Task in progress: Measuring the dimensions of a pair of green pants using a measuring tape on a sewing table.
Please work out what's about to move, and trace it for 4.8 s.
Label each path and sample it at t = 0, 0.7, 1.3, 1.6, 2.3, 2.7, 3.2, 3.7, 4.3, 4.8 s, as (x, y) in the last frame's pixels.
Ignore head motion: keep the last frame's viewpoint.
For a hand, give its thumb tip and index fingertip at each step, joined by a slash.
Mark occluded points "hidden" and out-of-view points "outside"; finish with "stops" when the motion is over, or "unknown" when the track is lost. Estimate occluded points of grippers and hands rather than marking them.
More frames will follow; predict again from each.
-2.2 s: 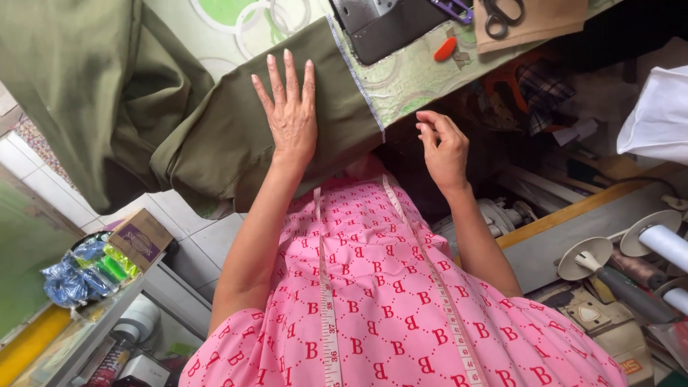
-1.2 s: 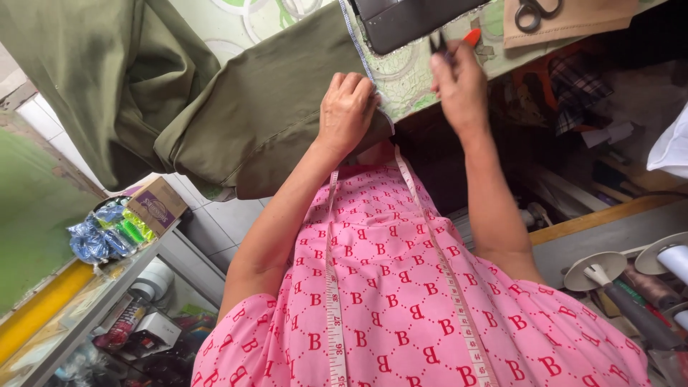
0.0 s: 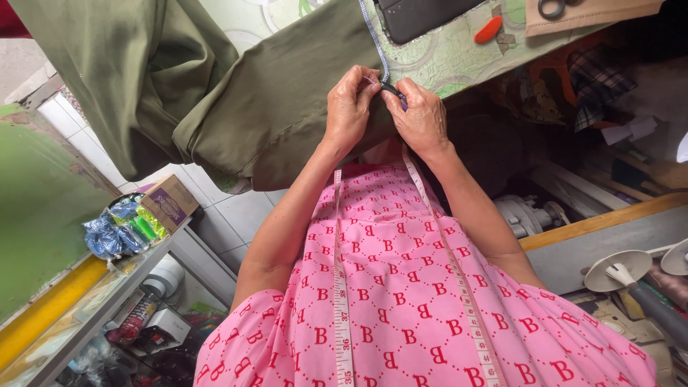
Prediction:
olive green pants: (215, 91) (210, 93) (207, 100) (210, 118) (210, 118) (219, 116) (175, 145) (175, 145) (219, 103) (216, 113)
pink measuring tape: (449, 253) (449, 253) (435, 228) (393, 247) (423, 226) (482, 172) (476, 170) (450, 184) (449, 195) (437, 157)
purple thread snips: (394, 92) outside outside stops
left hand: (375, 86)/(373, 87) (398, 125)/(386, 127) (349, 93)/(327, 53) (358, 124)/(375, 140) (375, 101)/(376, 97) (358, 71)/(345, 43) outside outside (357, 49)/(339, 19) (387, 54)/(371, 11)
right hand: (386, 95)/(399, 96) outside (398, 179)/(390, 168) (390, 148)/(385, 141) (403, 119)/(394, 101) (402, 20)/(401, 21) (399, 28)/(401, 34) (381, 8)/(380, 9) (408, 14)/(403, 9) outside

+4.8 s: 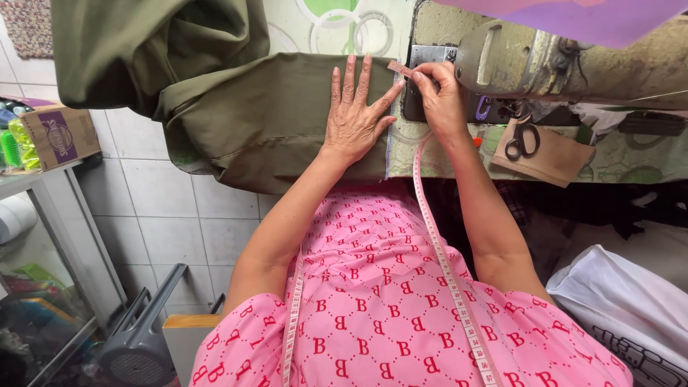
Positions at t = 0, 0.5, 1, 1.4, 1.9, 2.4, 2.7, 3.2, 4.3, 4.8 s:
olive green pants: (220, 86) (224, 87) (226, 83) (223, 83) (225, 77) (219, 86) (217, 86) (218, 102) (219, 105) (225, 102)
orange tailor's chalk: (476, 142) (476, 142) (476, 142) (476, 142) (477, 144) (479, 147) (485, 151) (398, 68) hidden hidden
left hand: (397, 119)/(404, 81) (383, 100)/(383, 81) (396, 102)/(392, 72) (399, 103)/(392, 71) (399, 105)/(392, 70) (399, 101)/(391, 70) (399, 101)/(392, 70) (396, 97)/(389, 70) (397, 99)/(391, 69) (395, 109)/(389, 72)
right hand: (417, 73)/(414, 74) (410, 65)/(408, 67) (413, 66)/(410, 67) (412, 63)/(410, 67) (469, 126)/(460, 107) (464, 146)/(476, 141) (476, 140)/(487, 142) (394, 65)/(395, 65) (398, 58)/(412, 67) (415, 79)/(416, 80)

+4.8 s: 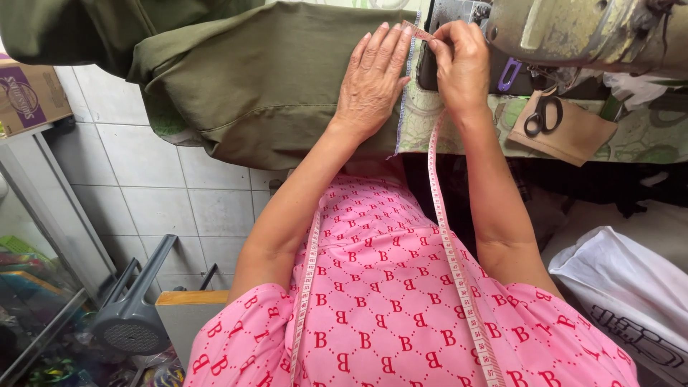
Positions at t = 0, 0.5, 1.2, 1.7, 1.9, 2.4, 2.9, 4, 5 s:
olive green pants: (215, 62) (221, 61) (220, 64) (220, 67) (217, 73) (216, 79) (218, 77) (226, 58) (238, 64)
pink measuring tape: (443, 220) (436, 232) (432, 230) (433, 228) (434, 226) (430, 227) (428, 230) (435, 222) (436, 218)
orange tailor's chalk: hidden (442, 85) (442, 84) (432, 71) (411, 66) (402, 70) hidden hidden (447, 68)
left hand: (409, 76)/(407, 32) (383, 108)/(390, 102) (408, 117)/(402, 84) (409, 120)/(401, 85) (408, 120)/(401, 87) (407, 118)/(401, 90) (409, 120)/(402, 86) (368, 58)/(353, 1) (391, 93)/(413, 75)
right hand: (436, 41)/(437, 42) (421, 77)/(422, 83) (422, 77)/(423, 83) (427, 72)/(425, 58) (408, 67)/(403, 65) (399, 71)/(397, 70) (439, 55)/(447, 64) (440, 64)/(442, 66) (425, 61)/(427, 67)

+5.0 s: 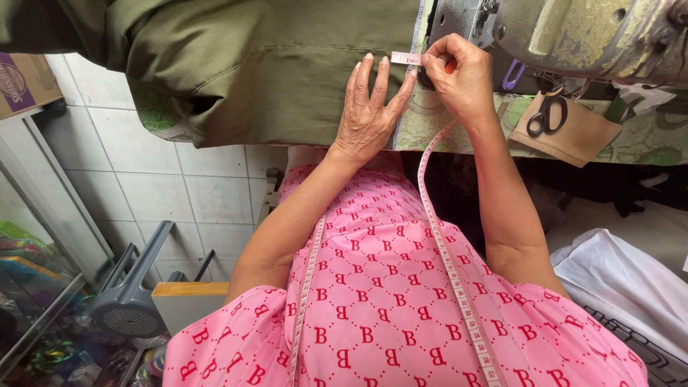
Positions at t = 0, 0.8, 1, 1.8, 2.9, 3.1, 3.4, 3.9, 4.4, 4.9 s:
olive green pants: (231, 59) (231, 60) (245, 53) (230, 42) (214, 46) (218, 51) (218, 59) (220, 65) (225, 64) (219, 64)
pink measuring tape: (433, 220) (434, 218) (437, 218) (433, 222) (428, 228) (427, 230) (414, 245) (411, 247) (409, 250) (415, 250)
orange tailor's chalk: (449, 67) (453, 68) (451, 65) (426, 54) hidden hidden hidden (436, 118) (436, 118) (425, 107)
left hand: (391, 92)/(414, 73) (411, 100)/(400, 64) (409, 101)/(398, 63) (406, 100)/(398, 66) (406, 100)/(399, 66) (404, 104)/(398, 67) (371, 123)/(382, 110) (378, 142)/(385, 130) (380, 136)/(393, 116) (380, 139)/(392, 118)
right hand: (427, 57)/(429, 65) (430, 58)/(432, 65) (427, 56)/(429, 59) (416, 55)/(419, 46) (429, 58)/(433, 58) (424, 66)/(430, 67) (428, 99)/(425, 100) (416, 113)/(418, 116) (414, 112)/(417, 118) (418, 107)/(421, 101)

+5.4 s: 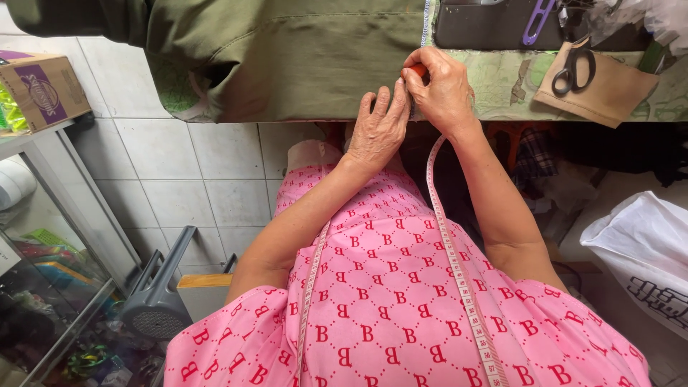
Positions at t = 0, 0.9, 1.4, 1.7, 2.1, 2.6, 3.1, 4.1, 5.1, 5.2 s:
olive green pants: (242, 48) (240, 34) (253, 50) (259, 54) (258, 59) (258, 64) (257, 66) (253, 55) (250, 32) (249, 31)
pink measuring tape: (442, 220) (444, 220) (443, 231) (440, 238) (442, 244) (442, 246) (442, 248) (441, 243) (431, 231) (429, 232)
orange tailor's chalk: (416, 71) hidden hidden hidden hidden hidden (481, 95) (414, 99) hidden hidden
left hand: (397, 108)/(407, 85) (397, 106)/(411, 85) (395, 121)/(402, 107) (394, 135)/(403, 119) (395, 140)/(402, 123) (396, 139)/(405, 118) (394, 136)/(403, 116) (395, 135)/(404, 116) (365, 116)/(367, 116) (364, 114)/(365, 118)
right hand: (411, 71)/(409, 71) (433, 77)/(441, 66) (443, 95)/(444, 93) (431, 106)/(431, 104) (427, 110)/(429, 115) (432, 114)/(430, 117) (465, 88)/(464, 83) (409, 99)/(411, 99) (406, 126)/(412, 110) (408, 120)/(410, 113)

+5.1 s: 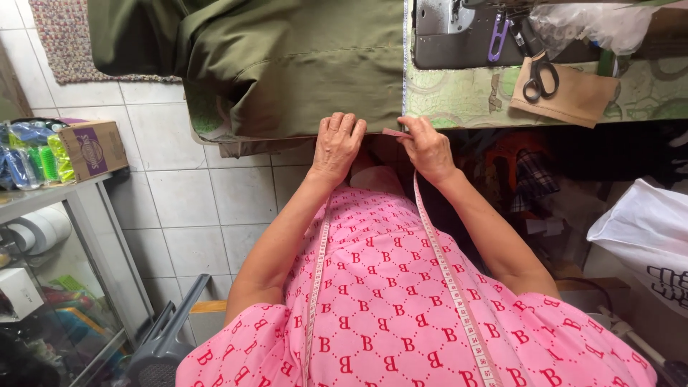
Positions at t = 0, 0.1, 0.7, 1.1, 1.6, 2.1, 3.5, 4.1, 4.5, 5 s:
olive green pants: (263, 62) (263, 62) (224, 62) (274, 39) (243, 82) (232, 79) (294, 58) (289, 47) (291, 50) (293, 66)
pink measuring tape: (430, 231) (428, 231) (435, 215) (442, 215) (425, 225) (415, 220) (430, 241) (434, 239) (428, 247) (450, 250)
left hand: (359, 124)/(360, 125) (358, 123)/(359, 127) (187, 122)/(207, 102) outside (291, 171)/(294, 140) (285, 65)/(296, 68) (244, 107)/(248, 93) (388, 93)/(392, 54) (392, 95)/(400, 52) (407, 114)/(410, 109)
right hand: (397, 136)/(400, 120) (398, 131)/(398, 123) (452, 140)/(456, 136) (425, 12)/(432, 20) (448, 134)/(437, 126) (394, 89)/(392, 67) (415, 141)/(410, 126) (420, 121)/(419, 108) (432, 118)/(437, 121) (446, 113)/(442, 112)

